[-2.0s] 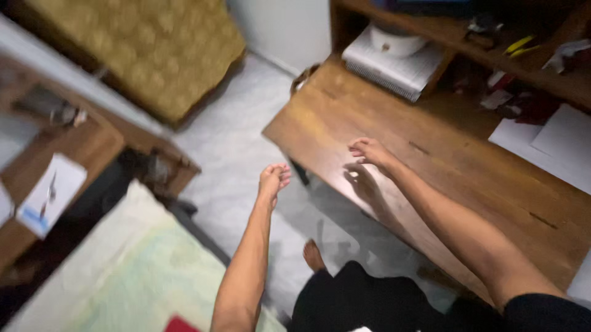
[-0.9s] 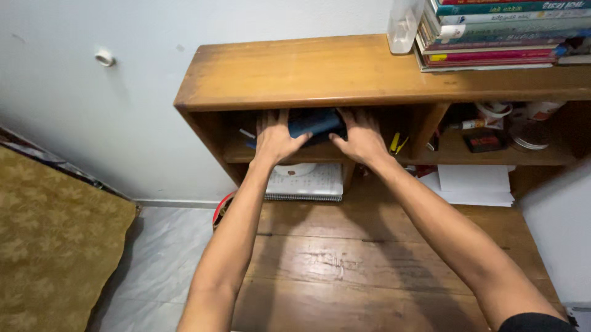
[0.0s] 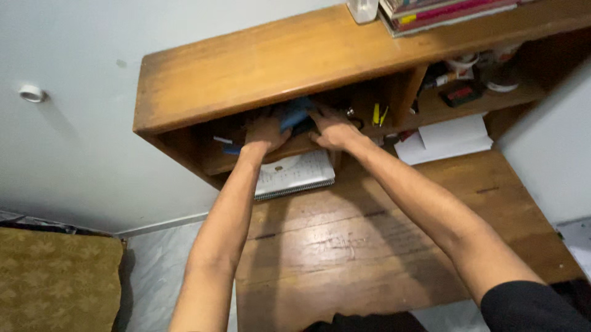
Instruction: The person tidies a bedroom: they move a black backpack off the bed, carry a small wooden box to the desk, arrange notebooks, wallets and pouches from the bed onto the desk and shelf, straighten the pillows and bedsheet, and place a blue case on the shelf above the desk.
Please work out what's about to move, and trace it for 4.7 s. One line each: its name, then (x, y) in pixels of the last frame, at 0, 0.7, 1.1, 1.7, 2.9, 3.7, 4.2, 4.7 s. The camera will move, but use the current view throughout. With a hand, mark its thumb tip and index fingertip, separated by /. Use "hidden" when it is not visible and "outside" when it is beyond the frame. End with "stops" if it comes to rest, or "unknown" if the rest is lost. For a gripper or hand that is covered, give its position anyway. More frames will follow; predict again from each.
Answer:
blue glasses case: (295, 113) (327, 244) (326, 257) (321, 263) stops
brown leather wallet: hidden hidden hidden hidden hidden (302, 233) (368, 273) (377, 272)
black stick with wristwatch and yellow stapler: hidden (307, 131) (307, 131) (307, 131) (297, 128) (325, 183) (363, 239) (372, 235)
left hand: (290, 133)/(282, 103) (318, 260)/(316, 234) (322, 273)/(318, 246) (266, 144)/(233, 120) (253, 112)/(251, 100) (288, 250)/(295, 217) (354, 275)/(364, 256) (375, 299)/(381, 281)
right hand: (311, 136)/(309, 108) (340, 252)/(327, 226) (341, 265)/(325, 242) (338, 124)/(358, 95) (328, 138)/(336, 115) (368, 205)/(378, 190) (401, 269)/(405, 250) (419, 253)/(434, 233)

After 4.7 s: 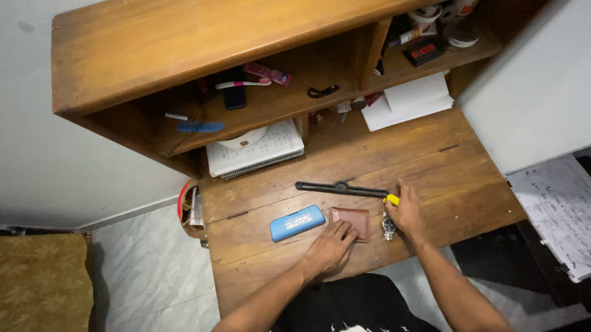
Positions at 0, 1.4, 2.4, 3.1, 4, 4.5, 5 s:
brown leather wallet: (351, 222) (364, 246) hidden hidden hidden hidden hidden
black stick with wristwatch and yellow stapler: (344, 189) (358, 216) hidden hidden hidden hidden hidden
left hand: (350, 248)/(355, 230) outside outside outside outside outside outside
right hand: (387, 200)/(401, 180) (337, 295)/(327, 283) outside outside outside outside outside

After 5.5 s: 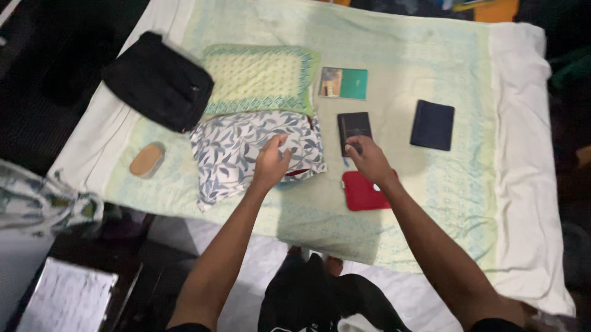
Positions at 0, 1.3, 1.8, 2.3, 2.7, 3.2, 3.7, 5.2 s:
oval box with wooden lid: (146, 160) (146, 160) (146, 160) (147, 166) (151, 166) (138, 154) (169, 131) (518, 331)
left hand: (288, 150)/(284, 137) (104, 188)/(97, 187) (104, 172)/(95, 182) (122, 168)/(116, 174) (132, 166)/(133, 171) (122, 154)/(120, 151) (127, 124)/(134, 118) (531, 308)/(538, 310)
right hand: (348, 148)/(350, 141) (135, 163)/(138, 159) (115, 153)/(123, 146) (116, 155)/(120, 145) (123, 151)/(126, 140) (112, 144)/(103, 139) (166, 124)/(176, 124) outside

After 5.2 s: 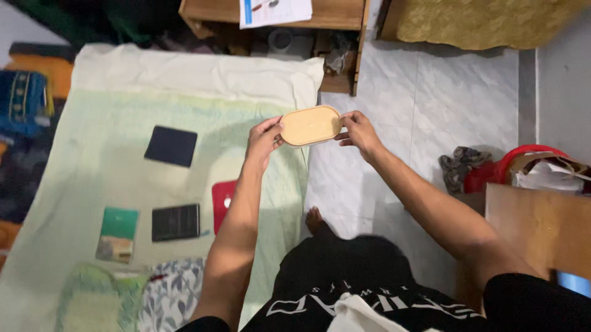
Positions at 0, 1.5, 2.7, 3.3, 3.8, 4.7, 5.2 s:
oval box with wooden lid: (310, 125) outside outside outside stops
printed papers with spoon and knife on top: (275, 10) (275, 10) (275, 10) (275, 10) (272, 8) outside outside
left hand: (282, 125)/(285, 118) outside outside (256, 19)/(241, 30) (266, 12)/(259, 20) (275, 3)/(271, 8) outside
right hand: (343, 119)/(341, 119) outside outside (308, 4)/(313, 9) (302, 13)/(304, 25) (306, 13)/(307, 19) (318, 9)/(318, 15)

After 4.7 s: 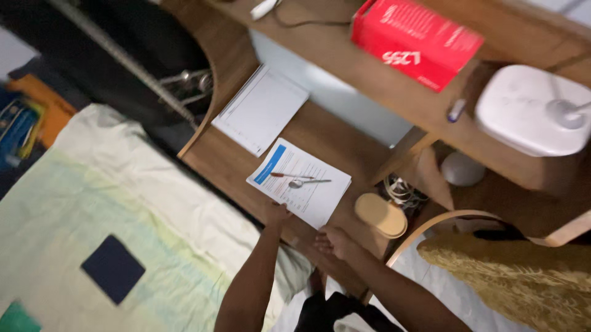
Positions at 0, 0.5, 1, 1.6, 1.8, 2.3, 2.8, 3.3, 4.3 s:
printed papers with spoon and knife on top: (299, 184) (320, 155) (327, 141) (326, 141) (326, 141) (326, 141) hidden hidden hidden
left hand: (289, 201)/(283, 199) (306, 168)/(303, 167) (315, 152)/(315, 152) (298, 197)/(302, 197) (279, 234)/(282, 234) outside outside outside outside
right hand: (318, 227)/(317, 232) (334, 228)/(332, 231) (342, 232)/(341, 237) (325, 228)/(321, 236) (315, 237)/(314, 242) outside outside outside outside

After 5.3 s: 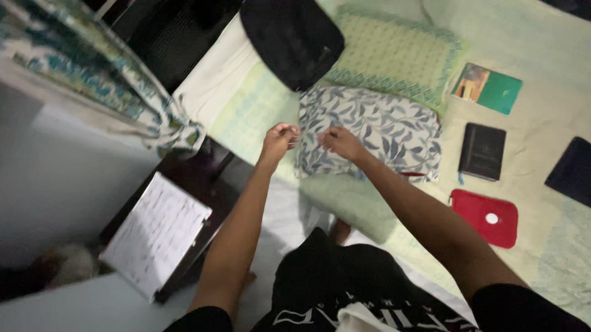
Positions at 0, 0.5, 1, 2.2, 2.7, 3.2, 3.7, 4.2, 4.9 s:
black backpack: (292, 41) (292, 41) (292, 41) (296, 50) (276, 26) (295, 20) (235, 96) (183, 200) (161, 228)
left hand: (297, 124)/(298, 126) (303, 82)/(306, 84) (272, 52)/(265, 51) (277, 42)/(271, 55) (275, 1)/outside (250, 27)/(244, 15) (205, 139)/(182, 131) (167, 244)/(156, 258) (172, 253)/(185, 254)
right hand: (315, 131)/(312, 136) (326, 81)/(322, 89) (303, 41)/(304, 50) (326, 69)/(325, 77) (342, 43)/(341, 50) (323, 27)/(311, 36) (266, 81)/(242, 78) (165, 150)/(183, 141) (101, 207)/(97, 194)

